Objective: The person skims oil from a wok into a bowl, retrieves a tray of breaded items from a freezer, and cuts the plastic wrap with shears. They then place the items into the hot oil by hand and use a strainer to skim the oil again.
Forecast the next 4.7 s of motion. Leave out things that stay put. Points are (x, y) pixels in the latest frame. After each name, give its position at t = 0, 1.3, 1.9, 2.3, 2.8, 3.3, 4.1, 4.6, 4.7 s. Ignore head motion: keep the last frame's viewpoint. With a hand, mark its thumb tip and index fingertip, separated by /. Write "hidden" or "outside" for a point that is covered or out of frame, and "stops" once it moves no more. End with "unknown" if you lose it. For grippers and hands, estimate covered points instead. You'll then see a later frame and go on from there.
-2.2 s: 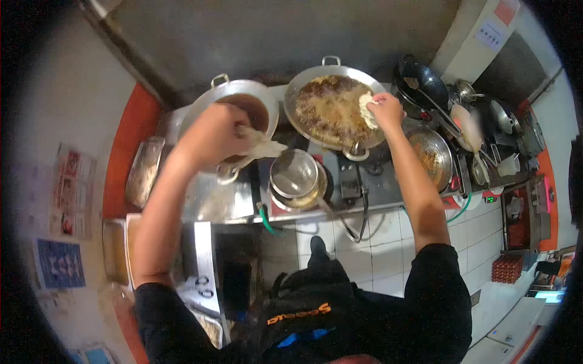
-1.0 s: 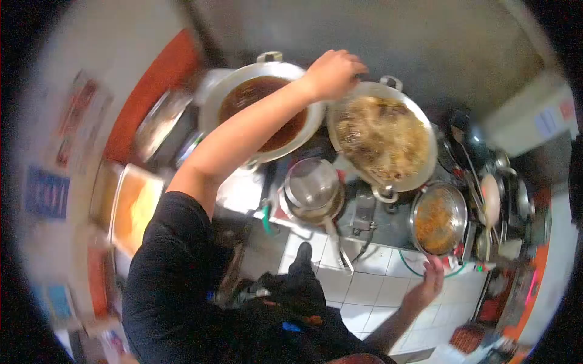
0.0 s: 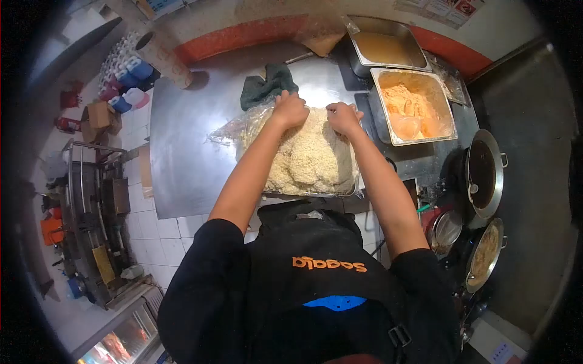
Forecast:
breaded food piece: hidden (303, 116) (282, 118) (275, 117) (372, 132) (497, 235) (497, 241) (490, 238) (498, 246)
breaded food piece: hidden (303, 170) (300, 161) (305, 143) (439, 156) (493, 276) hidden hidden hidden
left hand: (304, 109)/(303, 105) (297, 123)/(296, 109) (276, 125)/(275, 113) (272, 124)/(269, 111) (376, 142)/(381, 130) (496, 238)/(502, 234) (496, 243)/(498, 239) (499, 233)/(501, 230) (508, 237)/(512, 235)
right hand: (330, 114)/(328, 110) (303, 170)/(307, 168) (297, 170)/(304, 164) (305, 146)/(313, 140) (443, 169)/(448, 165) (495, 276)/(496, 278) (483, 294)/(482, 295) (433, 338)/(430, 337) (433, 337)/(433, 336)

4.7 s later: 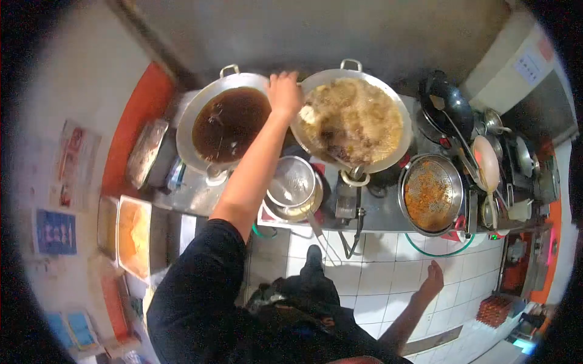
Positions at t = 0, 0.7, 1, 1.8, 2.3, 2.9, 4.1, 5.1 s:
breaded food piece: hidden hidden hidden (156, 329) (154, 334) (147, 335) (121, 309) (302, 110)
breaded food piece: hidden hidden hidden (171, 324) (157, 325) (151, 326) (322, 164) hidden
left hand: (296, 90)/(294, 80) (158, 339)/(153, 336) (161, 331)/(157, 330) (155, 328)/(153, 327) (152, 334)/(150, 332) (146, 335)/(145, 335) (115, 314)/(113, 313) (294, 113)/(287, 109)
right hand: (431, 264)/(432, 259) (169, 318)/(165, 313) (172, 326)/(167, 314) (165, 321)/(166, 317) (155, 326)/(155, 319) (151, 328)/(149, 321) (324, 163)/(332, 153) (442, 233)/(440, 232)

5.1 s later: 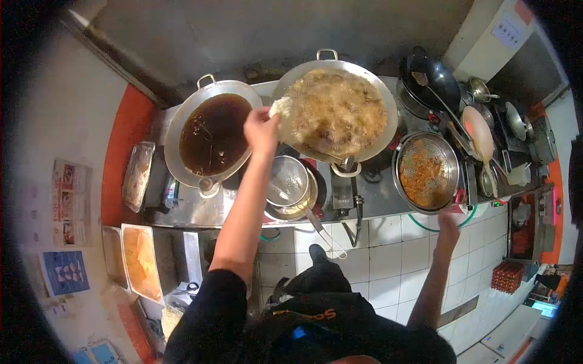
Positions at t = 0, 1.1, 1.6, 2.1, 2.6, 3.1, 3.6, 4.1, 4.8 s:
long-handled metal mesh strainer: (286, 181) (286, 181) (286, 181) (286, 181) (286, 181) (286, 181) (286, 181) (283, 197) (375, 78)
left hand: (273, 115)/(266, 112) (241, 243)/(239, 242) (235, 226)/(238, 228) (235, 226)/(241, 230) (237, 227)/(242, 230) (250, 273)/(253, 273) (237, 262)/(222, 247) (249, 323)/(250, 323) (249, 310)/(248, 308)
right hand: (442, 212)/(440, 211) (391, 287)/(391, 286) (386, 320)/(386, 321) (372, 321)/(373, 320) (369, 326)/(370, 325) (353, 288)/(353, 284) (326, 242)/(331, 237) (319, 259)/(319, 256) (404, 170)/(397, 165)

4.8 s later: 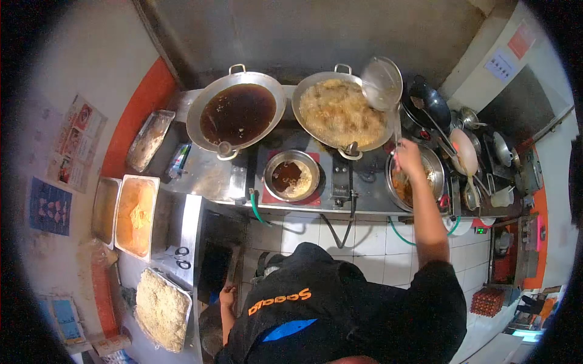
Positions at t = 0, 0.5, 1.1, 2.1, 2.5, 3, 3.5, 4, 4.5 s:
long-handled metal mesh strainer: (382, 85) (364, 117) (352, 123) (380, 112) (384, 100) (382, 94) (361, 105) (350, 115) (363, 101)
left hand: (233, 289)/(233, 287) (247, 316)/(247, 317) (233, 306)/(232, 304) (239, 305)/(239, 303) (242, 306)/(243, 306) (241, 304)/(241, 304) (240, 310)/(240, 309) (237, 309)/(235, 307) (241, 309)/(241, 308)
right hand: (399, 149)/(394, 147) (389, 137)/(389, 139) (376, 142)/(372, 143) (406, 137)/(406, 136) (403, 136)/(405, 141) (396, 137)/(396, 138) (384, 127)/(384, 128) (376, 126)/(372, 128) (391, 129)/(390, 128)

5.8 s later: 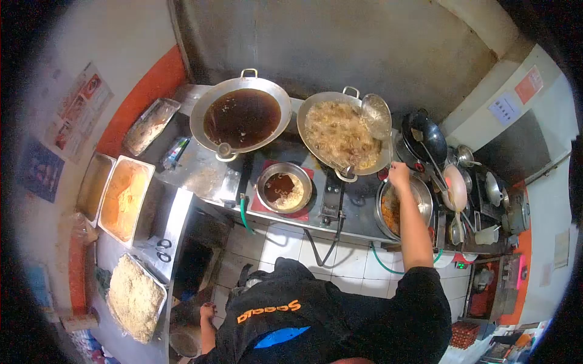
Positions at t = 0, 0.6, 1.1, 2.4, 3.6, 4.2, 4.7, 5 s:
long-handled metal mesh strainer: (375, 116) (379, 120) (326, 91) (261, 90) (248, 128) (228, 97) stops
left hand: (214, 304)/(214, 303) (222, 312)/(225, 312) (237, 234)/(238, 234) (216, 220)/(217, 219) (215, 222)/(215, 222) (208, 221)/(209, 219) stops
right hand: (394, 166)/(391, 166) (386, 158)/(384, 160) (316, 129)/(315, 127) (257, 119)/(254, 124) (236, 132)/(234, 131) (231, 123)/(229, 123) (236, 121)/(235, 122) (238, 126)/(238, 125)

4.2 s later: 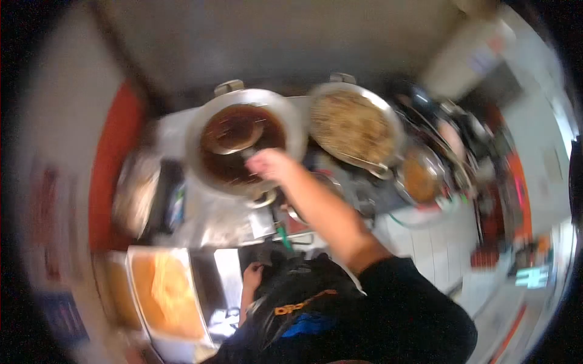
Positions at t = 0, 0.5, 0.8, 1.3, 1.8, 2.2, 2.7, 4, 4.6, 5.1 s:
long-handled metal mesh strainer: (235, 131) (226, 127) (229, 128) (229, 134) (226, 137) (279, 149) (331, 196) (340, 195) (340, 198) (335, 201)
left hand: (262, 267)/(259, 264) (262, 268)/(259, 265) (263, 268)/(259, 265) (262, 267)/(259, 264) (262, 266)/(259, 263) (261, 265)/(258, 264) (267, 263)/(264, 260) (267, 257)/(267, 254) stops
right hand: (252, 161)/(250, 162) (257, 157)/(254, 157) (264, 162)/(261, 161) (268, 172)/(265, 171) (269, 175)/(266, 174) (335, 212)/(329, 209) (365, 262)/(363, 255) (357, 262)/(356, 257) (354, 261)/(352, 254) (348, 272)/(345, 264)

